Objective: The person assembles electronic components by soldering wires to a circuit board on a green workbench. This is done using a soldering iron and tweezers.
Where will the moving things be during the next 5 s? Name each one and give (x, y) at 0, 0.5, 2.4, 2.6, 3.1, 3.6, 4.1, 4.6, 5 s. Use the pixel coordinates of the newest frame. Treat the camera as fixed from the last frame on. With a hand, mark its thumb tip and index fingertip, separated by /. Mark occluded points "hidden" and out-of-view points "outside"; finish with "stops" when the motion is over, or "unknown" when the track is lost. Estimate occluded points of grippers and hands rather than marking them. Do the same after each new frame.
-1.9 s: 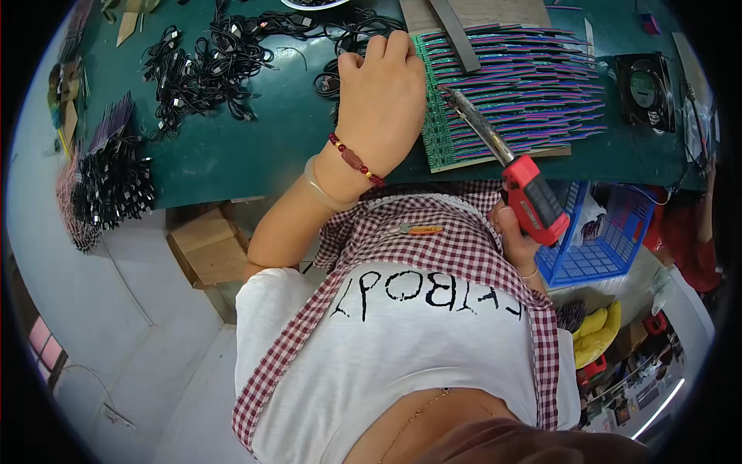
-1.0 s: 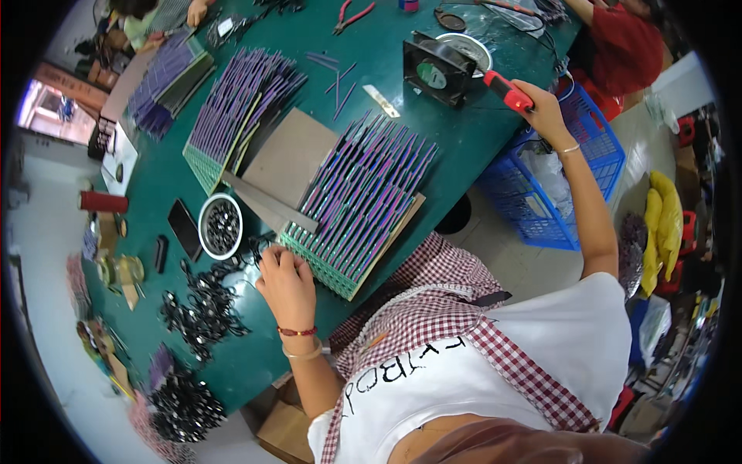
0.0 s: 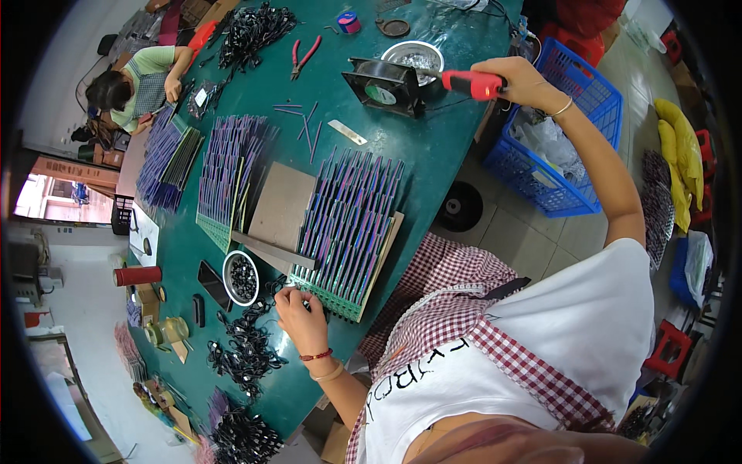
red soldering gun: (466, 82) (478, 51) (513, 70) (372, 180) (322, 254) (330, 252) (340, 264) (335, 258) (337, 257)
coiled black USB cable: hidden hidden (246, 324) (289, 324) (332, 317) (334, 321) (337, 324) (341, 318) (340, 316)
left hand: (312, 299)/(308, 300) (308, 311)/(301, 307) (245, 318)/(241, 313) (287, 313)/(294, 310) (338, 312)/(337, 309) (342, 308)/(345, 308) (346, 310)/(351, 310) (346, 310)/(337, 310) (342, 307)/(334, 308)
right hand: (485, 86)/(476, 74) (480, 66)/(477, 72) (507, 90)/(489, 78) (376, 222)/(366, 194) (336, 297)/(331, 279) (340, 293)/(330, 274) (347, 303)/(340, 296) (349, 298)/(343, 288) (350, 296)/(346, 285)

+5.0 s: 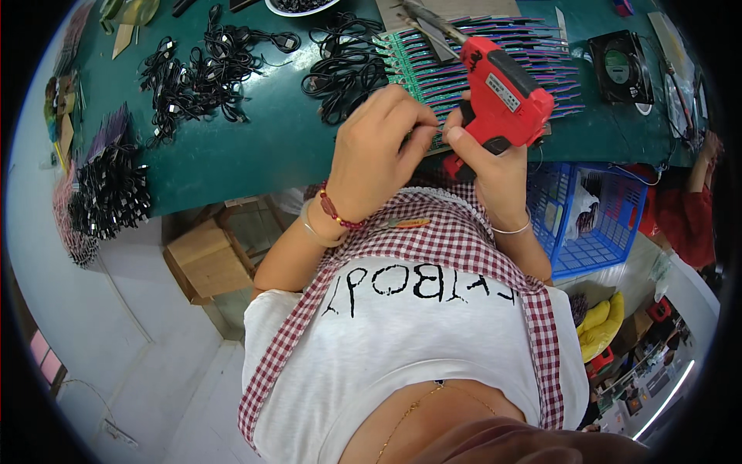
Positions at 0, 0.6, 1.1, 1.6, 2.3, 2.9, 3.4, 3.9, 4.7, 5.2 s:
red soldering gun: (499, 88) (524, 169) (509, 171) (504, 178) (497, 184) (507, 185) (511, 186) (503, 178) (517, 179) (543, 172)
coiled black USB cable: (412, 135) (365, 78) (360, 76) (357, 75) (354, 72) (353, 72) (353, 73) (352, 73) (352, 72) (347, 85)
left hand: (425, 129)/(421, 121) (397, 90)/(394, 84) stops
right hand: (456, 131)/(459, 115) (500, 193)/(504, 171) (485, 193)/(488, 182) (480, 197)/(488, 179) (475, 195)/(489, 177) (481, 200)/(491, 177) (480, 203)/(490, 184) (479, 197)/(486, 180) (485, 195)/(492, 183) (509, 184)/(515, 161)

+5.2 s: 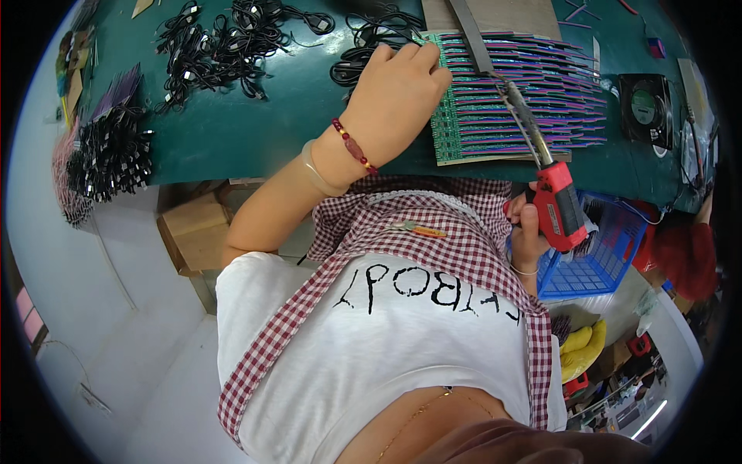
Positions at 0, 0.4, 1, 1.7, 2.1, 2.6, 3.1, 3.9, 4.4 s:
red soldering gun: (558, 197) (579, 194) (566, 106) (614, 136) (560, 126) (544, 118) (547, 121) (542, 119) (561, 167)
coiled black USB cable: (377, 77) (374, 92) hidden hidden hidden hidden hidden hidden hidden
coiled black USB cable: (318, 22) (315, 21) (430, 104) (448, 170) (443, 157) (437, 158) (436, 159) (438, 159) (385, 89)
left hand: (430, 91)/(432, 86) (314, 18)/(324, 3) (414, 93)/(413, 80) (472, 167)/(466, 167) (469, 161)/(466, 158) (464, 164)/(458, 156) (465, 167)/(462, 167) (457, 154)/(458, 148) (432, 106)/(430, 101)
right hand: (523, 203)/(532, 181) (553, 199)/(555, 175) (506, 131)/(522, 96) (536, 138)/(566, 115) (499, 156)/(514, 124) (497, 146)/(501, 137) (492, 158)/(497, 146) (482, 152)/(488, 139) (518, 185)/(530, 161)

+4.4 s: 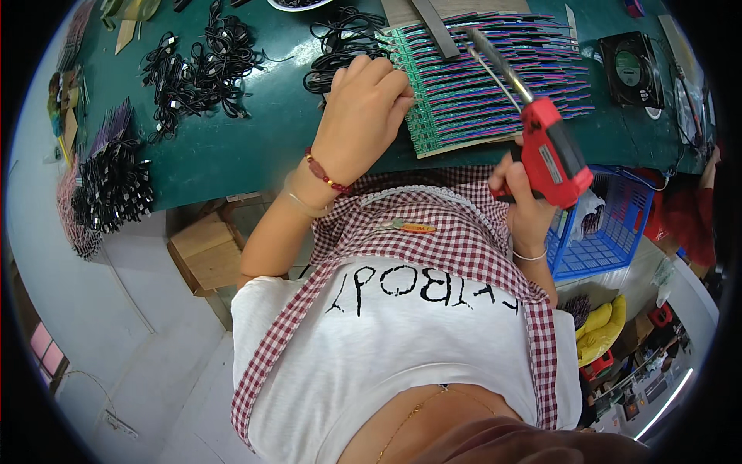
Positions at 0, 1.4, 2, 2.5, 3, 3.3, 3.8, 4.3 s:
red soldering gun: (548, 143) (521, 188) (517, 190) (517, 194) (546, 179) (573, 163) (583, 156) (502, 100)
coiled black USB cable: (359, 90) (352, 80) (346, 72) (345, 76) (344, 81) (353, 97) hidden hidden
coiled black USB cable: hidden hidden hidden hidden (239, 60) (243, 65) (244, 91) (407, 144)
right hand: (505, 167)/(515, 141) (486, 207)/(494, 193) (485, 208)/(493, 195) (483, 214)/(491, 199) (509, 193)/(515, 173) (542, 176)/(543, 150) (550, 167)/(549, 139) (448, 142)/(463, 104)

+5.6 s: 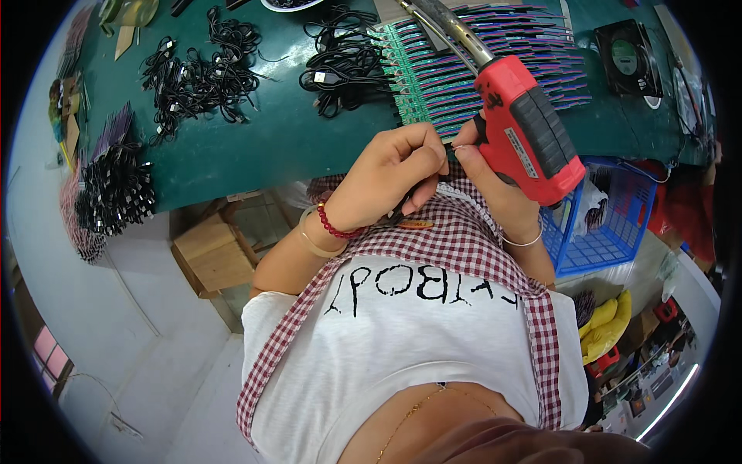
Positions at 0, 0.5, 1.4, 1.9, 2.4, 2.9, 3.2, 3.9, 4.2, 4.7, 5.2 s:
red soldering gun: (522, 119) (520, 97) (541, 143) (519, 185) (521, 187) (525, 189) (524, 190) (525, 194) (525, 192) (571, 171) (581, 155)
coiled black USB cable: (408, 191) (407, 150) (349, 96) (338, 98) (335, 100) (335, 102) (335, 102) (336, 96) (337, 96) (348, 104) (359, 112)
left hand: (441, 154)/(438, 168) (436, 151)/(428, 148) (400, 98)/(396, 93) (398, 101)/(394, 99) (399, 102)/(394, 99) (399, 102)/(397, 98) (400, 101)/(396, 98) (404, 101)/(401, 94) (404, 99)/(400, 93) (352, 90)/(351, 69) (262, 84)/(244, 81)
right hand: (460, 152)/(465, 126) (464, 144)/(476, 112) (502, 167)/(506, 138) (489, 205)/(493, 194) (490, 207)/(496, 195) (493, 208)/(498, 195) (491, 208)/(498, 196) (492, 213)/(498, 202) (492, 211)/(498, 201) (541, 185)/(539, 156) (556, 168)/(552, 141)

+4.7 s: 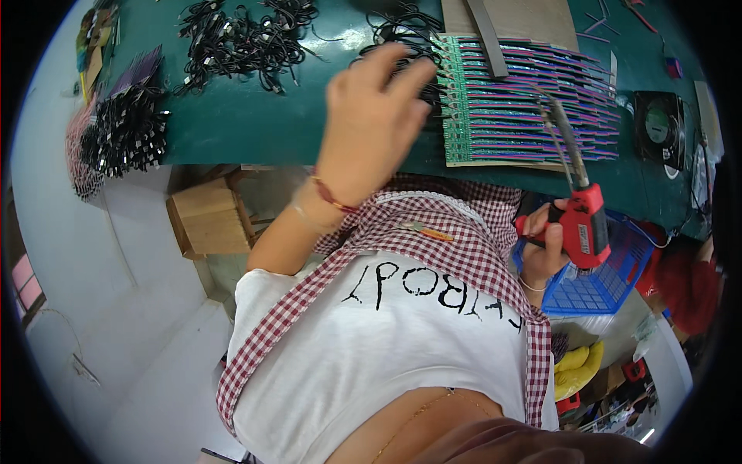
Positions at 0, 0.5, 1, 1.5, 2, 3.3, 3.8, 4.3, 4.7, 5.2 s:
red soldering gun: (584, 218) (597, 206) (601, 197) (538, 163) (550, 141) (541, 222) (536, 225) (538, 227) (537, 230) (535, 233)
coiled black USB cable: hidden (294, 60) (341, 74) (449, 198) (441, 182) (371, 109) (370, 104) (370, 99) (370, 99) (371, 108)
left hand: (400, 90)/(405, 69) (306, 60)/(287, 52) (346, 71)/(354, 77) (472, 151)/(471, 186) (467, 190)/(459, 184) (442, 123)/(441, 117) (445, 123)/(443, 116) (445, 119)/(442, 113) (446, 119)/(442, 114) (442, 124)/(441, 118)
right hand: (554, 224)/(558, 196) (572, 212)/(573, 186) (576, 204)/(571, 175) (475, 180)/(493, 147) (499, 175)/(512, 149) (511, 235)/(512, 228) (503, 241)/(507, 233) (506, 240)/(509, 234) unknown

